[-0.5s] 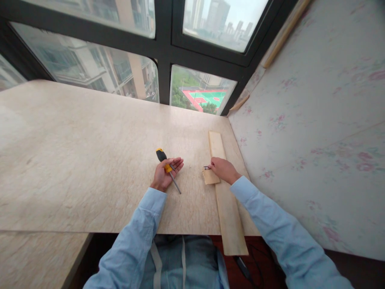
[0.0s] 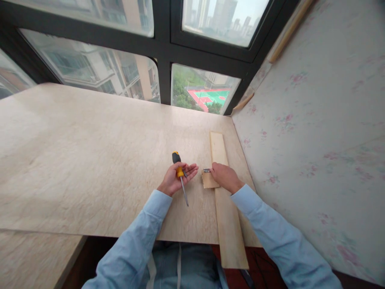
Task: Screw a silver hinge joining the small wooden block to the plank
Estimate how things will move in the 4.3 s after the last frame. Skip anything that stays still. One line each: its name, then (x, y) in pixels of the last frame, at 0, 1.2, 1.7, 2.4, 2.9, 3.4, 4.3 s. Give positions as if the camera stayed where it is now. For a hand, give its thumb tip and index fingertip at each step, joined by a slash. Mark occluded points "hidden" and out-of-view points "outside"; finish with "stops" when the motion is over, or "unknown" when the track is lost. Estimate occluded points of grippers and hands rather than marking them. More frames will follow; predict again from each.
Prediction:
black and yellow screwdriver: (180, 173) (187, 177) (187, 177) (187, 176) (185, 177) (174, 179) (142, 184)
small wooden block: (210, 180) (212, 180) (211, 180) (212, 180) (210, 180) (197, 177) (155, 185)
silver hinge: (207, 170) (209, 170) (210, 169) (209, 169) (209, 169) (197, 167) (157, 172)
left hand: (185, 166)/(185, 166) (193, 172)/(202, 167) (194, 171)/(201, 166) (194, 171)/(201, 166) (192, 170)/(200, 165) (181, 171)/(185, 165) (155, 175)/(155, 172)
right hand: (211, 169)/(213, 171) (213, 170)/(211, 173) (212, 170)/(215, 172) (215, 171)/(212, 173) (212, 168)/(212, 171) (199, 167)/(201, 172) (163, 174)/(160, 178)

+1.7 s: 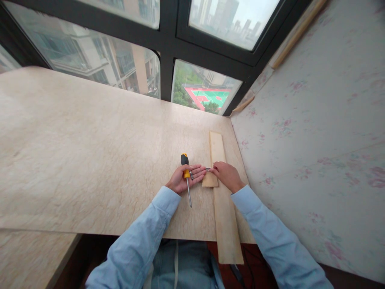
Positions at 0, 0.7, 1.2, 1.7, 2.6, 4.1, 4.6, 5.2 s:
black and yellow screwdriver: (186, 175) (187, 175) (185, 175) (174, 177) (141, 181) (145, 183) stops
small wooden block: (210, 179) (211, 179) (209, 179) (197, 175) (155, 183) (157, 182) stops
silver hinge: (209, 169) (208, 168) (208, 168) (197, 166) (157, 170) stops
left hand: (194, 170)/(201, 165) (194, 169)/(201, 165) (192, 168)/(199, 164) (181, 169)/(185, 163) (156, 172)/(155, 169) stops
right hand: (211, 169)/(214, 171) (214, 170)/(211, 172) (211, 168)/(211, 170) (199, 166)/(201, 170) (163, 172)/(159, 176) (165, 171)/(162, 172) (164, 169)/(166, 172) (163, 170)/(165, 170)

